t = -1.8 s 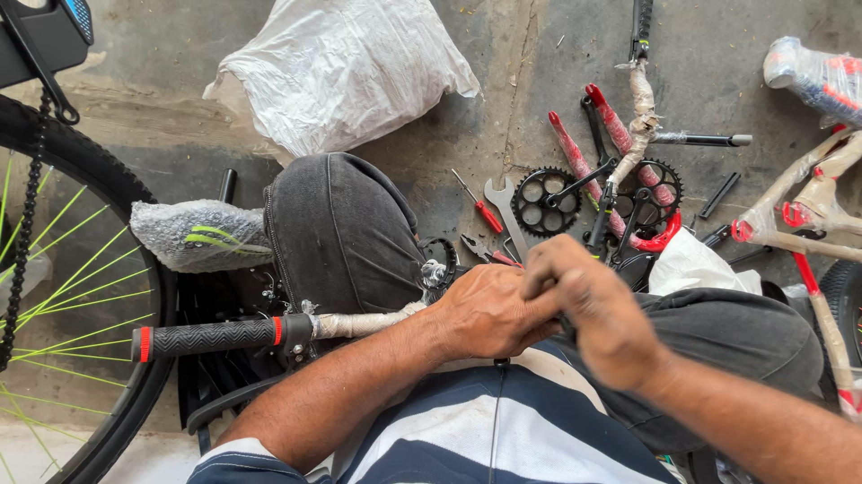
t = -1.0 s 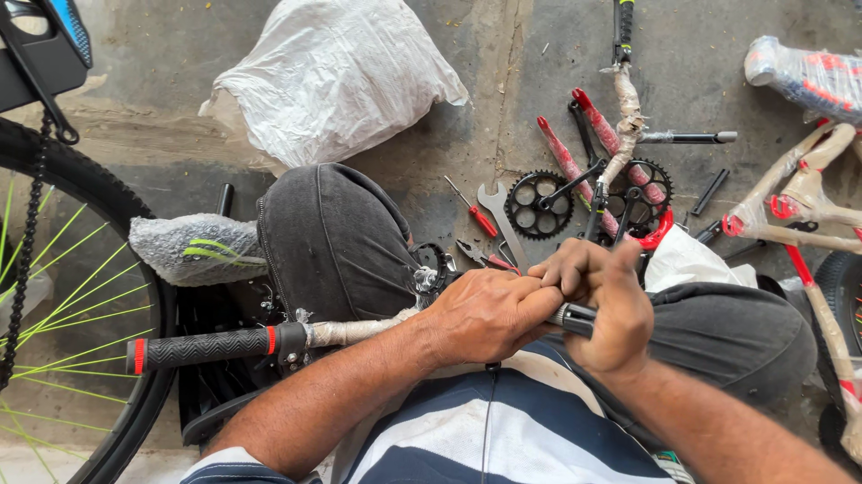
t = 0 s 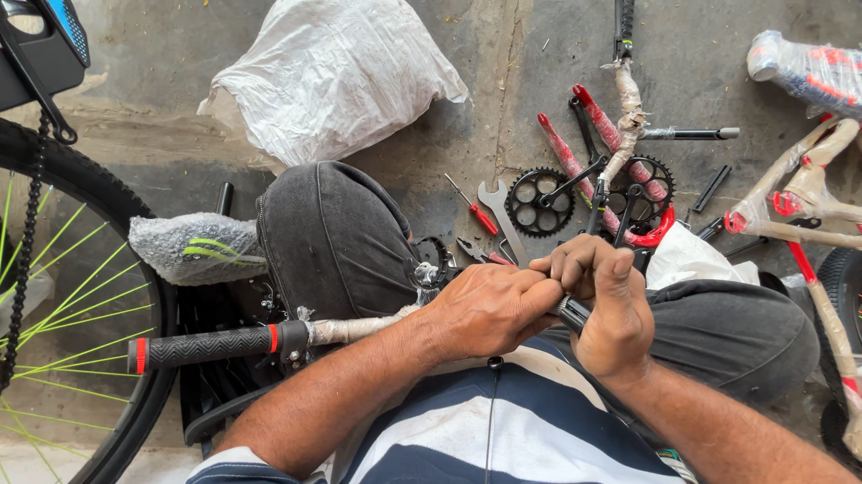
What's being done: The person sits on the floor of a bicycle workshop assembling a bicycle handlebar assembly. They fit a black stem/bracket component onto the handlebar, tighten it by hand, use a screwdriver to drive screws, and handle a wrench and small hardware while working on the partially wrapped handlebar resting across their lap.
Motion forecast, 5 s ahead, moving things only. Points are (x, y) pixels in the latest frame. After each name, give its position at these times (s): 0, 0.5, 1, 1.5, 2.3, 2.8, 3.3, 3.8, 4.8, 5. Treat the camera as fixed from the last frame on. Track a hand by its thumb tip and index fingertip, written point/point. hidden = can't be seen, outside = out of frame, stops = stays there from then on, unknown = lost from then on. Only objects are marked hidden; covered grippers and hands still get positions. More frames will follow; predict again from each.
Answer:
wrapped handlebar with red-trimmed black grips and stem: (418, 309) (415, 309) (399, 320) (422, 314) (418, 312) (416, 312) (384, 327) (413, 313) stops
black split stem sleeve: (574, 315) (575, 319) (617, 308) (627, 309) (582, 313) (574, 308) (565, 311) (568, 310) (572, 288) (568, 287)
left hand: (554, 331)/(538, 305) (560, 344)/(552, 297) (554, 334)/(564, 295) (565, 331)/(572, 286) (557, 312)/(549, 281) (558, 333)/(559, 284) (551, 347)/(567, 280) (555, 318)/(549, 288) (552, 307)/(540, 285) (556, 306)/(548, 275)
right hand: (629, 261)/(569, 281) (607, 285)/(550, 272) (643, 245)/(604, 271) (587, 311)/(590, 295) (590, 326)/(593, 294) (583, 310)/(598, 297) (571, 316)/(589, 304) (578, 313)/(592, 306) (594, 287)/(586, 281) (587, 288)/(587, 279)

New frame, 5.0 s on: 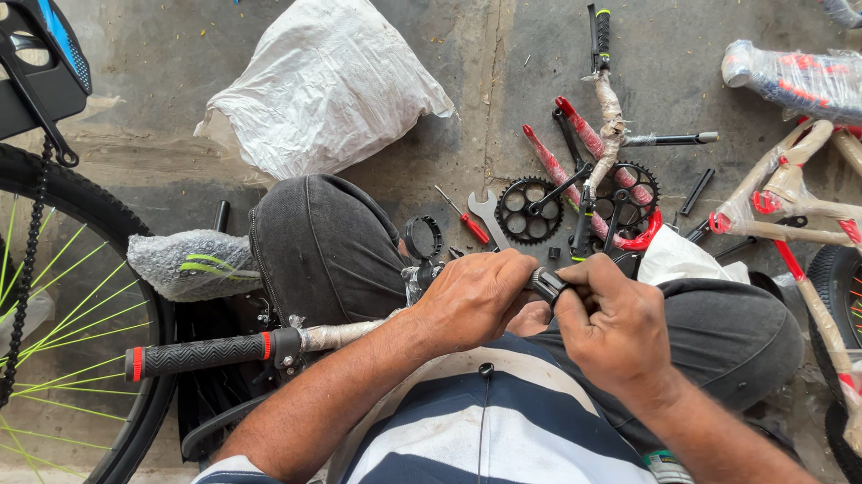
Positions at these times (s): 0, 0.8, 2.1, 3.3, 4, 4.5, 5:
wrapped handlebar with red-trimmed black grips and stem: (400, 316) (367, 328) (367, 326) (407, 309) (411, 309) (368, 327) (401, 314)
black split stem sleeve: (548, 285) (550, 297) (558, 308) (541, 281) (539, 278) (548, 273) (554, 291)
left hand: (538, 304)/(529, 274) (537, 321)/(541, 277) (536, 327)/(560, 268) (555, 305)/(536, 264) (559, 288)/(532, 263) (534, 301)/(536, 254) (540, 316)/(530, 285)
right hand: (565, 285)/(565, 276) (571, 299)/(566, 280) (574, 308)/(577, 291) (560, 287)/(554, 273) (559, 276)/(547, 267) (569, 273)/(564, 257) (573, 215)/(499, 248)

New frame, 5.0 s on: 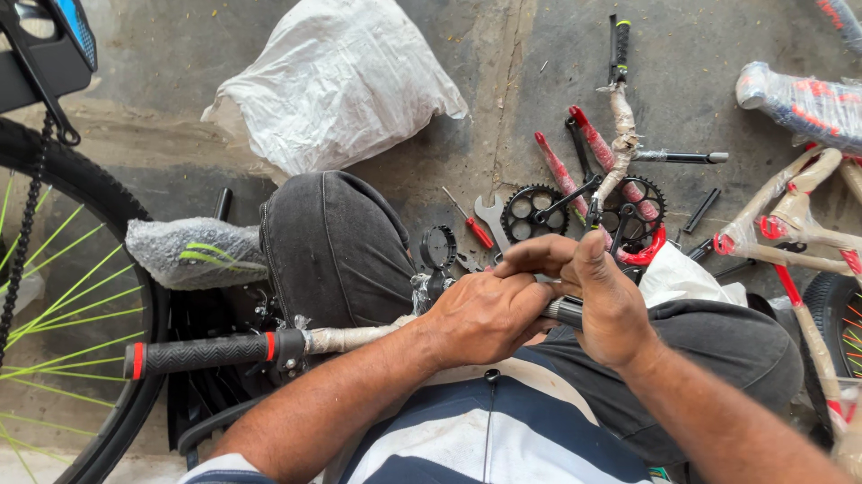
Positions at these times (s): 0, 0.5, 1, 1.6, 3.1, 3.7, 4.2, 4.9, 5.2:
wrapped handlebar with red-trimmed black grips and stem: (408, 321) (406, 322) (359, 335) (370, 336) (408, 226) (348, 314) (343, 308) stops
black split stem sleeve: (568, 312) (549, 298) (531, 285) hidden (308, 173) (335, 182) (319, 168) (334, 172) (337, 183)
red-handled pliers: (469, 263) (469, 263) hidden hidden hidden (597, 152) (581, 99) (420, 163) (413, 178)
left hand: (549, 333)/(542, 301) (539, 329)/(536, 312) (534, 310)/(531, 273) (533, 316)/(539, 283) (288, 171)/(308, 120) (259, 257)/(375, 113) (266, 237)/(356, 107) (279, 247)/(359, 131) (273, 238)/(358, 135)
right hand: (596, 237)/(513, 261) (518, 283)/(517, 283) (519, 237)/(486, 241) (480, 266)/(468, 240) unknown

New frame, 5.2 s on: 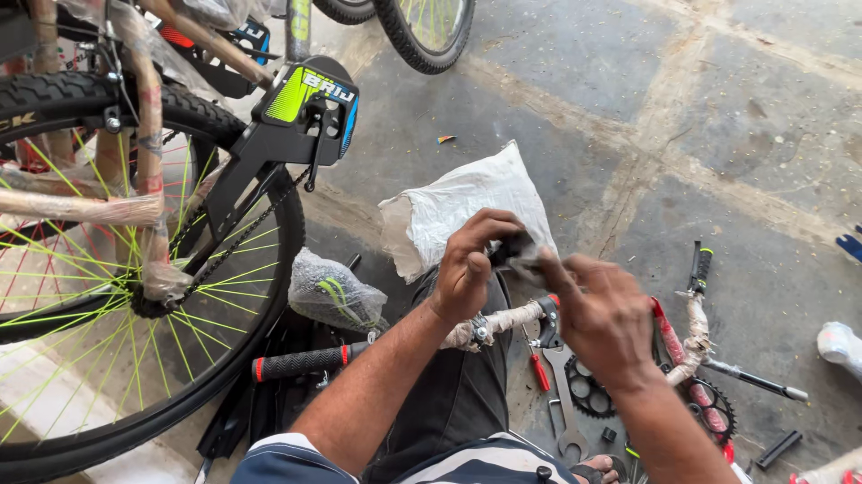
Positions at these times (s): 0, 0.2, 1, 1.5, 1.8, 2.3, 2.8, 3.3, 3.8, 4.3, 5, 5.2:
wrapped handlebar with red-trimmed black grips and stem: (478, 329) (479, 330) (478, 330) (495, 324) (484, 325) (489, 328) (480, 332) (482, 329) (480, 333) stops
black split stem sleeve: (506, 250) (506, 251) (504, 255) (539, 276) (523, 274) (522, 266) (507, 271) (510, 265) (498, 267) (495, 269) (487, 277) (477, 273)
red-handled pliers: (539, 273) (610, 298) (535, 282) (581, 324) (553, 305) (532, 299) (527, 306) (533, 297) (522, 297) (527, 300) hidden hidden
left hand: (473, 259)/(519, 234) (467, 252)/(515, 237) (480, 253)/(509, 249) (512, 298)/(513, 255) (502, 294)/(490, 240) (504, 290)/(490, 235) (485, 300)/(484, 251) (487, 297)/(488, 255) (485, 298)/(480, 256) (486, 295)/(476, 260) (484, 310)/(463, 260) (474, 323)/(475, 263)
right hand: (577, 284)/(580, 250) (575, 288)/(586, 249) (547, 303)/(548, 262) (567, 323)/(581, 293) (558, 319)/(562, 288) (560, 313)/(558, 282) (546, 322)/(532, 283) (547, 313)/(529, 276) (538, 311)/(527, 272) (536, 312)/(517, 272) (534, 352)/(545, 322) (526, 342)/(541, 310)

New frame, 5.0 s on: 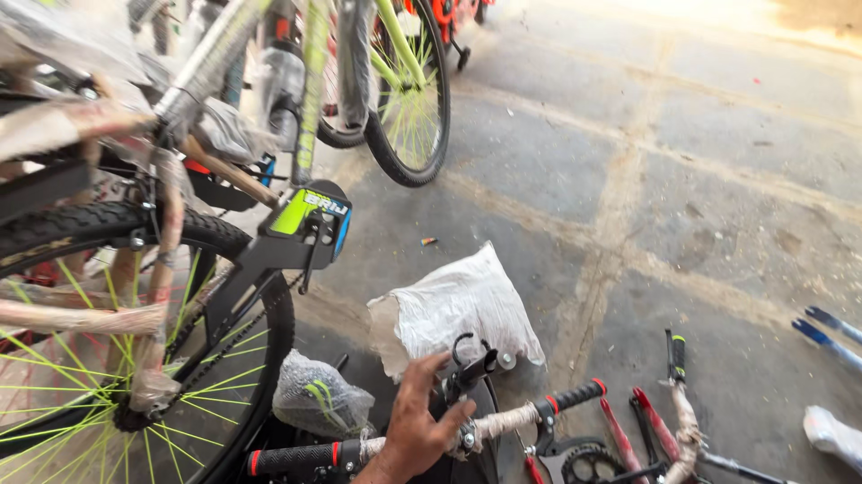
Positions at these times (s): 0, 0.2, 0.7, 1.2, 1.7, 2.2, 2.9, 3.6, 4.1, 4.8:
wrapped handlebar with red-trimmed black grips and stem: (470, 433) (466, 434) (444, 439) (451, 439) (445, 441) (443, 437) (436, 439) (448, 430) (465, 425) (463, 426)
black split stem sleeve: (471, 372) (462, 369) (486, 363) (491, 363) (498, 372) (497, 388) (468, 350) (491, 372) (482, 363) (479, 365)
left hand: (471, 406)/(449, 356) (462, 420)/(460, 359) (453, 418)/(475, 357) (448, 413)/(475, 355) (449, 414)/(473, 360) (451, 414)/(462, 357) (444, 399)/(444, 348) (448, 407)/(451, 357) (465, 394)/(455, 348) (453, 387)/(454, 360)
right hand: (525, 452)/(533, 417) (516, 440)/(527, 405) (453, 419)/(472, 369) (453, 409)/(462, 369) (460, 408)/(471, 375) (465, 414)/(496, 370) (453, 394)/(480, 353) (455, 407)/(491, 368) (488, 385)/(504, 361) (509, 375)/(510, 377)

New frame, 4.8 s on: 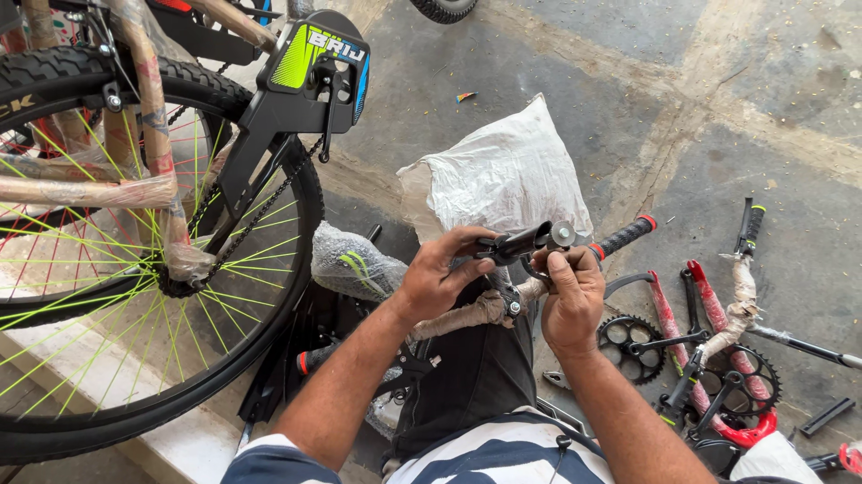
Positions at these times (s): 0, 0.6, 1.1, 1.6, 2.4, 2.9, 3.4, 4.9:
black split stem sleeve: (523, 242) (518, 245) (507, 236) (523, 242) (499, 239) (499, 237) (438, 223) (508, 248)
left hand: (492, 266)/(494, 237) (497, 274)/(491, 238) (500, 272)/(492, 226) (508, 270)/(510, 231) (502, 263)/(492, 225) (488, 266)/(473, 240) (451, 264)/(442, 243) (468, 242)/(493, 225)
right hand: (557, 252)/(558, 255) (562, 253)/(571, 229) (584, 259)/(578, 230) (514, 290)/(544, 258) (501, 300)/(518, 252) (607, 304)/(627, 277) (639, 334)/(654, 330) (519, 336)/(548, 277)

